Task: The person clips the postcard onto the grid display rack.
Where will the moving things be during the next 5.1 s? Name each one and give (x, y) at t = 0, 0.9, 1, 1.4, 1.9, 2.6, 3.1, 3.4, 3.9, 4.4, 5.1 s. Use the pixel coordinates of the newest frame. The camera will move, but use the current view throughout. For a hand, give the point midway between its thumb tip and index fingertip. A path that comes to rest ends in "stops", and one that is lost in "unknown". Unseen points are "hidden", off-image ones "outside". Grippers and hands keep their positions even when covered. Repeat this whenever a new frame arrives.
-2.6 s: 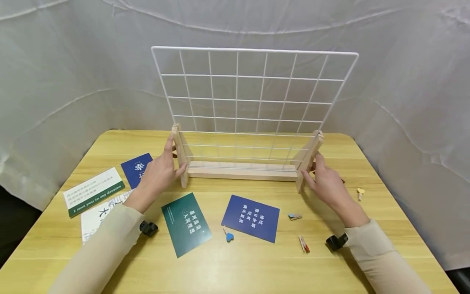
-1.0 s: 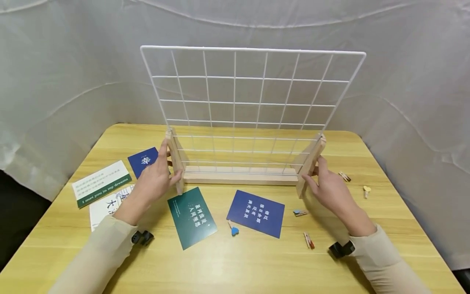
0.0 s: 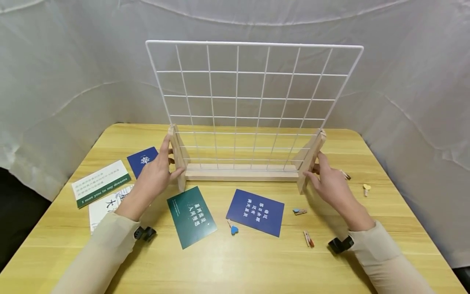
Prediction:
left hand: (179, 151) (179, 152) (180, 153) (200, 163) (226, 176) (249, 191) (259, 203) (259, 206) (260, 211) (260, 212) (261, 209)
right hand: (311, 162) (312, 164) (312, 165) (314, 171) (313, 176) (300, 194) (295, 201) (294, 204) (295, 210) (296, 214) (298, 213)

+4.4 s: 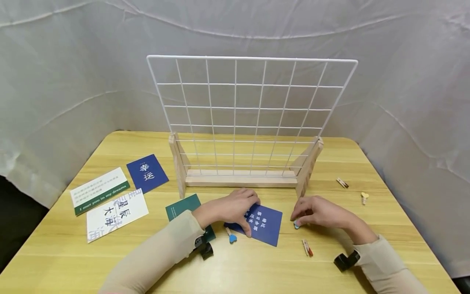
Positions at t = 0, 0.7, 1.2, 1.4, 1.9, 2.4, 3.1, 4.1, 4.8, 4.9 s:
navy postcard with four lines of white text: (255, 223) (255, 221) (254, 217) (254, 217) (254, 217) (254, 212) (253, 205) (249, 192) (242, 181) (242, 180)
wooden clip with light blue heart: (297, 225) (296, 222) (296, 219) (296, 218) (295, 214) (298, 211) (298, 210) (294, 197) (287, 176) (286, 175)
left hand: (258, 220) (259, 216) (262, 205) (262, 201) (261, 200) (259, 198) (257, 192) (246, 182) (234, 172) (233, 171)
right hand: (294, 221) (296, 220) (296, 218) (295, 215) (295, 212) (298, 211) (299, 206) (297, 194) (290, 174) (290, 172)

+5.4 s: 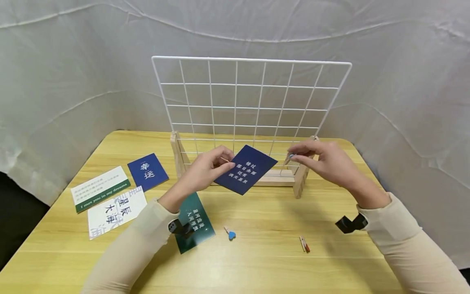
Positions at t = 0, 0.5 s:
navy postcard with four lines of white text: (246, 169) (255, 160)
wooden clip with light blue heart: (289, 158) (298, 139)
left hand: (235, 163) (242, 154)
right hand: (292, 156) (302, 136)

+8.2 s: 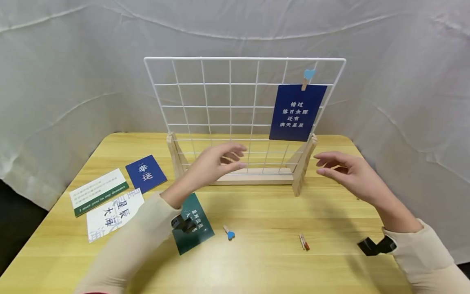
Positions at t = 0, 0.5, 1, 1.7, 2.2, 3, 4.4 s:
left hand: (247, 158) (223, 170) (208, 182) (199, 199) (199, 206) (198, 215) (195, 218)
right hand: (319, 165) (317, 184) (312, 202) (308, 227) (307, 241) (307, 249) (307, 241)

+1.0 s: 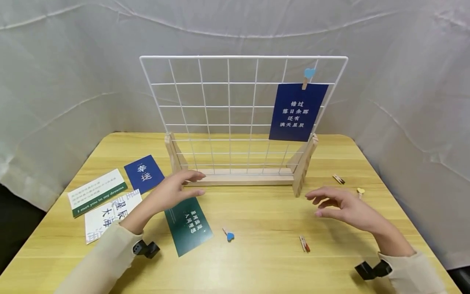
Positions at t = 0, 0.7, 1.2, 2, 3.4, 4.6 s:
wooden clip with red heart: (304, 244) (304, 244) (304, 244) (305, 246) hidden (302, 234)
left hand: (207, 183) (198, 200) (198, 207) (197, 216) (194, 220) (184, 215)
right hand: (312, 204) (308, 229) (308, 243) (307, 252) (308, 243) (303, 232)

